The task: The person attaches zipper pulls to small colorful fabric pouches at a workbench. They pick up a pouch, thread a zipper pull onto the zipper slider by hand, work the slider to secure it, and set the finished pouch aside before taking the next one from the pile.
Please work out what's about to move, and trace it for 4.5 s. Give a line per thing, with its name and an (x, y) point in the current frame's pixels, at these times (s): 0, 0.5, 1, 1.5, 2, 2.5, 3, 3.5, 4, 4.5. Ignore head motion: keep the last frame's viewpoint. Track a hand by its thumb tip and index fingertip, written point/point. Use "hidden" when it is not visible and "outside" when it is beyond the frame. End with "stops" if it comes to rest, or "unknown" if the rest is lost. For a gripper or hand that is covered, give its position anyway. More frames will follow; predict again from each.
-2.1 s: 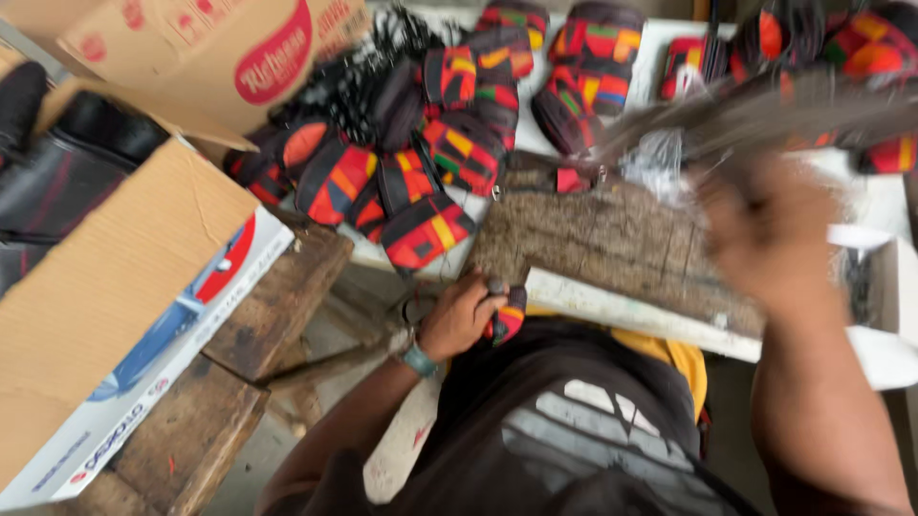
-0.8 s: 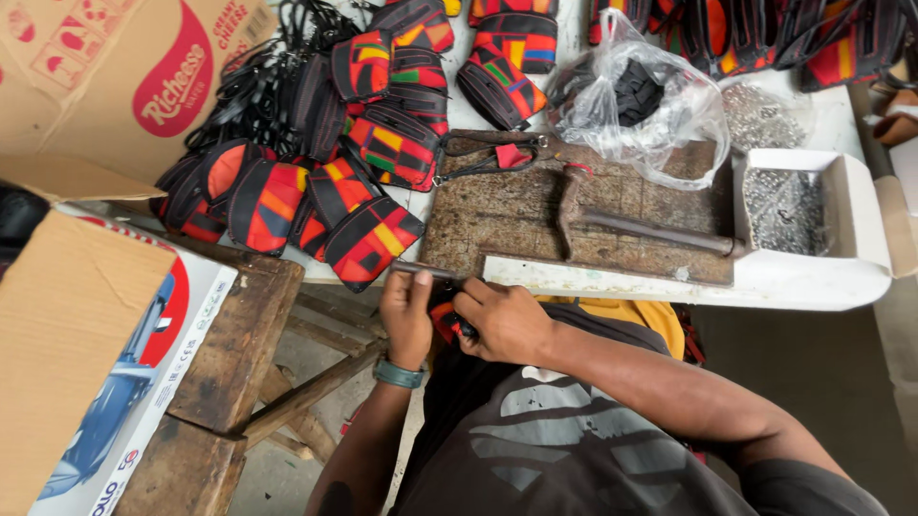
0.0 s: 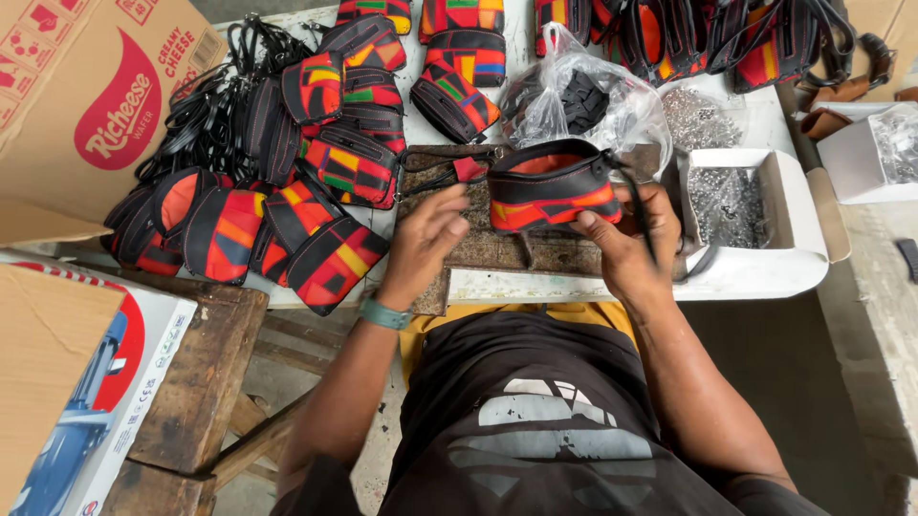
colorful patterned zip pouch: (552, 186) (534, 212) (514, 206) (597, 97) outside outside hidden hidden hidden hidden
colorful patterned zip pouch: (455, 103) (455, 103) (455, 103) (455, 103) (455, 103) (451, 94) (538, 138) (500, 169) (486, 157) (486, 157)
left hand: (465, 224)/(458, 188) (511, 196)/(498, 179) (507, 192)/(489, 167) (539, 62)/outside (491, 161)/(478, 140) (447, 82)/(466, 64) (526, 177)/(524, 146) (505, 150)/(496, 129) (387, 96)/(381, 95) (419, 109)/(420, 104)
right hand: (581, 214)/(610, 201) (640, 181)/(619, 187) (620, 239)/(617, 226) (698, 69)/(694, 68) outside (751, 38)/(747, 40) (533, 188)/(559, 124) (534, 170)/(547, 132) (623, 173)/(626, 168) (612, 141)/(617, 131)

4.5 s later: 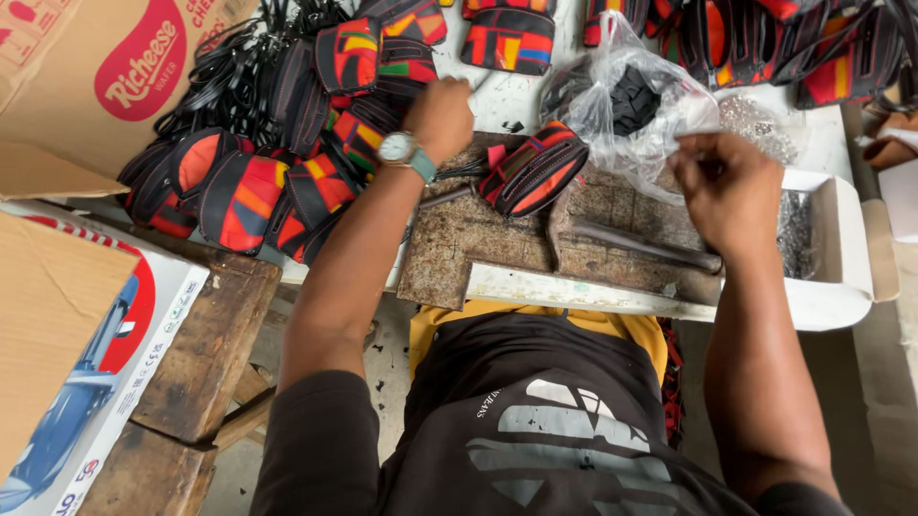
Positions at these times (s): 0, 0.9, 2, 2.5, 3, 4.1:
black wrist strap with metal ring: hidden (569, 205) (583, 277) (588, 277) (564, 290) (578, 304)
small black leather tab: hidden hidden (639, 231) (622, 253) (616, 264) (620, 266)
left hand: (464, 101)/(466, 95) (562, 190)/(576, 159) (599, 223)/(603, 192) (599, 255)/(606, 230) (601, 280)/(609, 253) (611, 283)/(622, 256)
right hand: (676, 160)/(683, 150) (682, 109)/(686, 92) (622, 236)/(635, 216) (625, 272)/(635, 259) (617, 270)/(635, 274) (635, 284)/(653, 275)

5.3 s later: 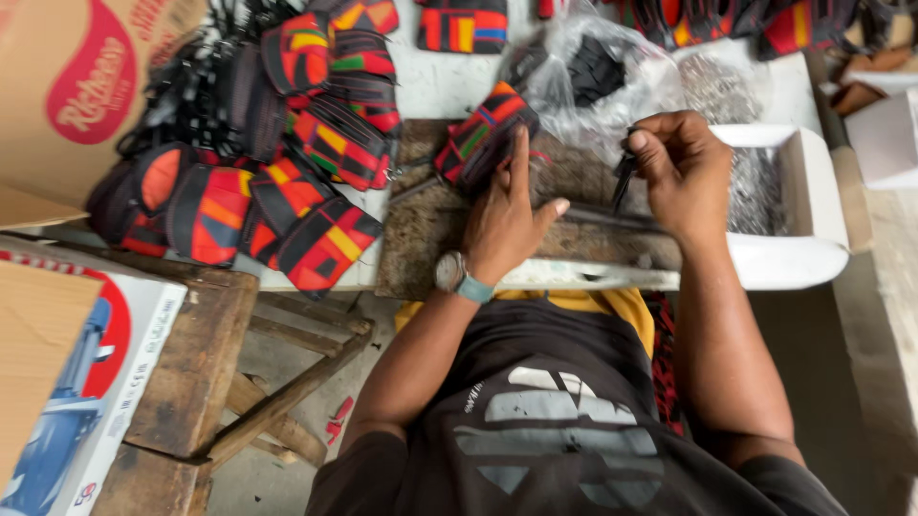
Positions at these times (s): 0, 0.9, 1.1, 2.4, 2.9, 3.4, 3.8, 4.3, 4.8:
colorful patterned zip pouch: (485, 139) (517, 154) (507, 167) (548, 152) (560, 159) (543, 161) (501, 192) (508, 194) (494, 202)
black wrist strap with metal ring: (622, 183) (595, 209) stops
small black leather tab: (631, 142) (569, 146) stops
left hand: (564, 203)/(517, 126) (524, 135)/(504, 113) (518, 150)/(494, 135) (539, 125)/(530, 111) (559, 134)/(538, 119) (557, 165)/(529, 129) (510, 191)/(487, 149) (516, 185)/(496, 161) (491, 184)/(483, 169)
right hand: (631, 137)/(635, 137) (735, 81)/(729, 81) (737, 56)/(731, 57) (598, 156)/(612, 140) (586, 167)/(627, 142) (573, 187)/(598, 162) (741, 19)/(732, 18) (689, 52)/(699, 38) (709, 39)/(711, 31)

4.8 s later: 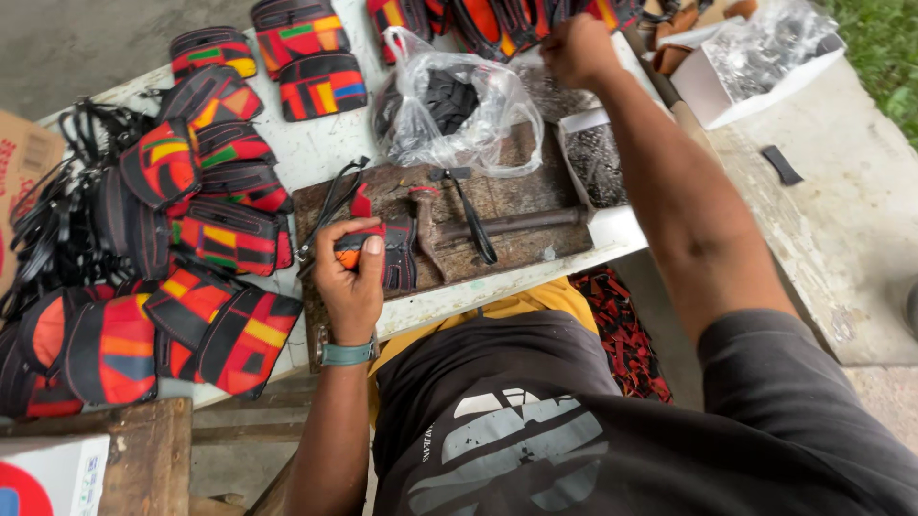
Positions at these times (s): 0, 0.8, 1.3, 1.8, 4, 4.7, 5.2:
colorful patterned zip pouch: (380, 254) (370, 249) (407, 222) (409, 229) (401, 131) (395, 102) (430, 191)
left hand: (375, 237)/(363, 225) (353, 234)/(343, 225) (394, 225)/(369, 207) (400, 229)/(376, 215) (399, 133)/(376, 105) (396, 102)/(373, 78) (406, 181)/(391, 151)
right hand: (529, 50)/(529, 42) (551, 68)/(548, 56) (435, 209)/(446, 193) (443, 226)/(460, 193) outside outside (705, 19)/outside

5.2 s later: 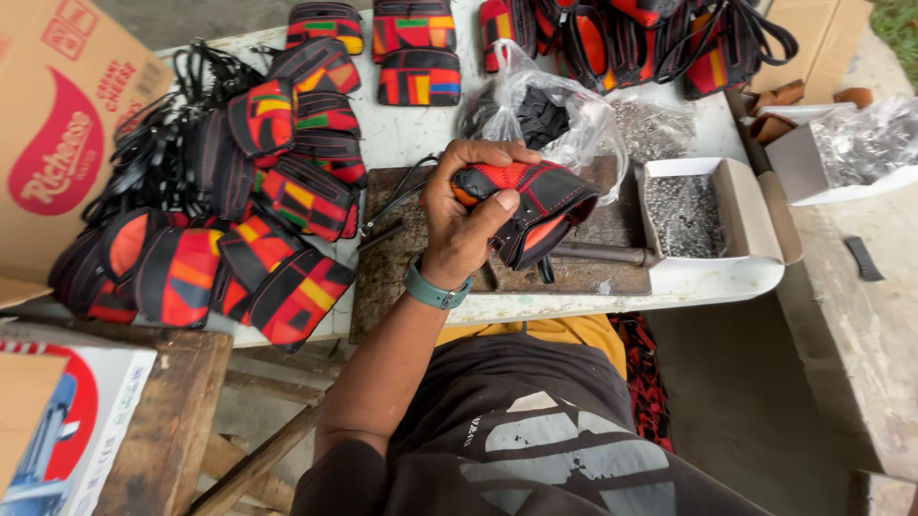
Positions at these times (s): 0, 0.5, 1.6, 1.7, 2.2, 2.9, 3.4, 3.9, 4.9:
colorful patterned zip pouch: (531, 208) (490, 262) (476, 183) (477, 199) (486, 229) (460, 255) (470, 265) (472, 271) (484, 270)
large black-handled scissors: (819, 68) (799, 165) (587, 173) (583, 167) (583, 198) (597, 251) (590, 253) (595, 254) (669, 232)
left hand: (512, 193)/(504, 163) (421, 224)/(452, 188) (453, 163)/(445, 150) (474, 185)/(464, 169) (475, 206)/(462, 192) (442, 205)/(454, 187) (458, 210)/(476, 195) (459, 209)/(481, 199) (457, 214)/(470, 205)
right hand: (824, 103)/(868, 67) (729, 202)/(767, 177) (541, 211)/(565, 176) (552, 196)/(563, 170) (545, 233)/(565, 205) (596, 268)/(604, 237) (591, 270)/(602, 239) (586, 269)/(598, 236) (655, 217)/(682, 198)

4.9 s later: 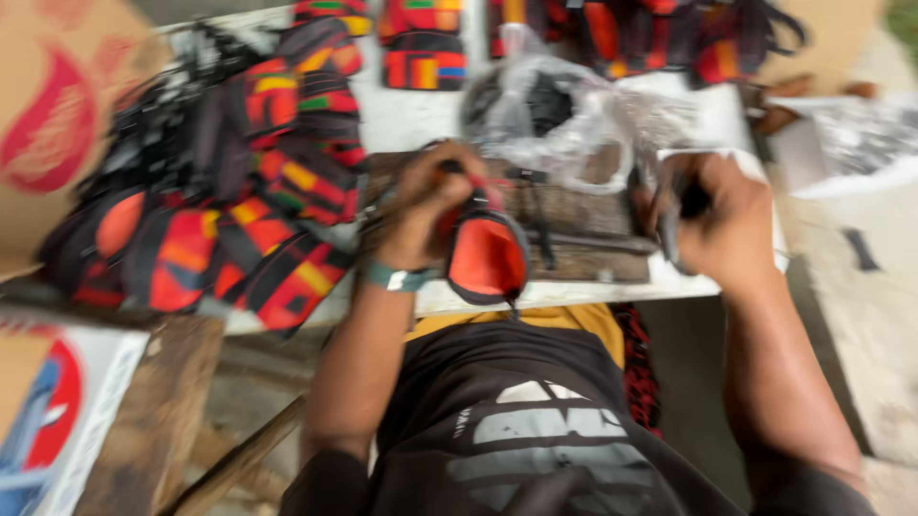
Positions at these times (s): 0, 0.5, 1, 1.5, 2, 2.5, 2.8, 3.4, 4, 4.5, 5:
colorful patterned zip pouch: (485, 244) (464, 214) (469, 200) (462, 213) (449, 217) (468, 226) (433, 225) (444, 227) (458, 179) (448, 194) (444, 191)
black wrist strap with metal ring: (542, 229) (542, 229) (542, 229) (542, 229) (542, 229) (542, 229) (543, 225) (595, 187) (542, 200) (517, 226) (516, 238)
small black leather tab: (529, 176) (529, 176) (529, 176) (529, 176) (529, 176) (519, 176) (514, 175) (534, 139) (512, 160) (508, 163) (508, 190)
large black-handled scissors: (671, 212) (902, 116) hidden hidden hidden hidden hidden hidden hidden hidden hidden
left hand: (459, 185)/(472, 178) (432, 174)/(427, 156) (464, 184)/(454, 164) (461, 209)/(442, 194) (428, 202)/(425, 189) (456, 211)/(442, 211) (417, 229)/(414, 247) (431, 247)/(441, 223) (455, 207)/(462, 193) (445, 218)/(453, 200) (450, 212)/(456, 197)
right hand: (658, 197)/(685, 177) (909, 161)/outside unknown

